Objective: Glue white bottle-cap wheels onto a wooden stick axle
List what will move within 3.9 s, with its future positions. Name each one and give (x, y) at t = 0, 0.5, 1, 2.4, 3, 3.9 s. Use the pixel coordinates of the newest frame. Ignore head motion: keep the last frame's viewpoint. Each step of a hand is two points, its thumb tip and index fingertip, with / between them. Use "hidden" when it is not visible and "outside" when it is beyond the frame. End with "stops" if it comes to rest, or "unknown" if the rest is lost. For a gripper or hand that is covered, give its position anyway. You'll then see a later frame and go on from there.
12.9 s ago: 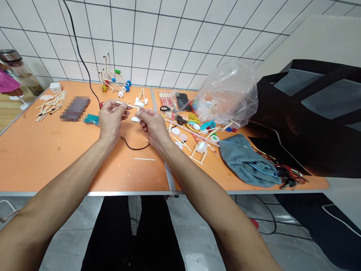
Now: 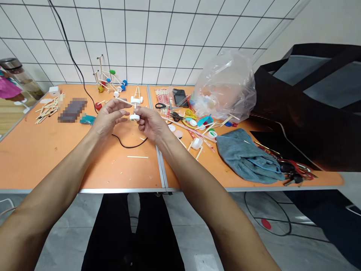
thin wooden stick: (125, 102) (124, 112) (124, 113) (127, 102) (125, 102) (125, 104)
stick axle with two white bottle-cap wheels: (135, 109) (132, 118) (131, 116) (137, 107) (137, 108) (135, 109)
left hand: (127, 112)/(125, 103) (131, 119)/(129, 108) (131, 116)/(127, 107) (128, 115)/(127, 103) (123, 101)/(116, 103) (121, 99)/(114, 104)
right hand: (130, 110)/(137, 112) (129, 118)/(131, 116) (130, 112)/(130, 115) (130, 106)/(136, 109) (131, 107)/(135, 111) (130, 108)/(135, 112)

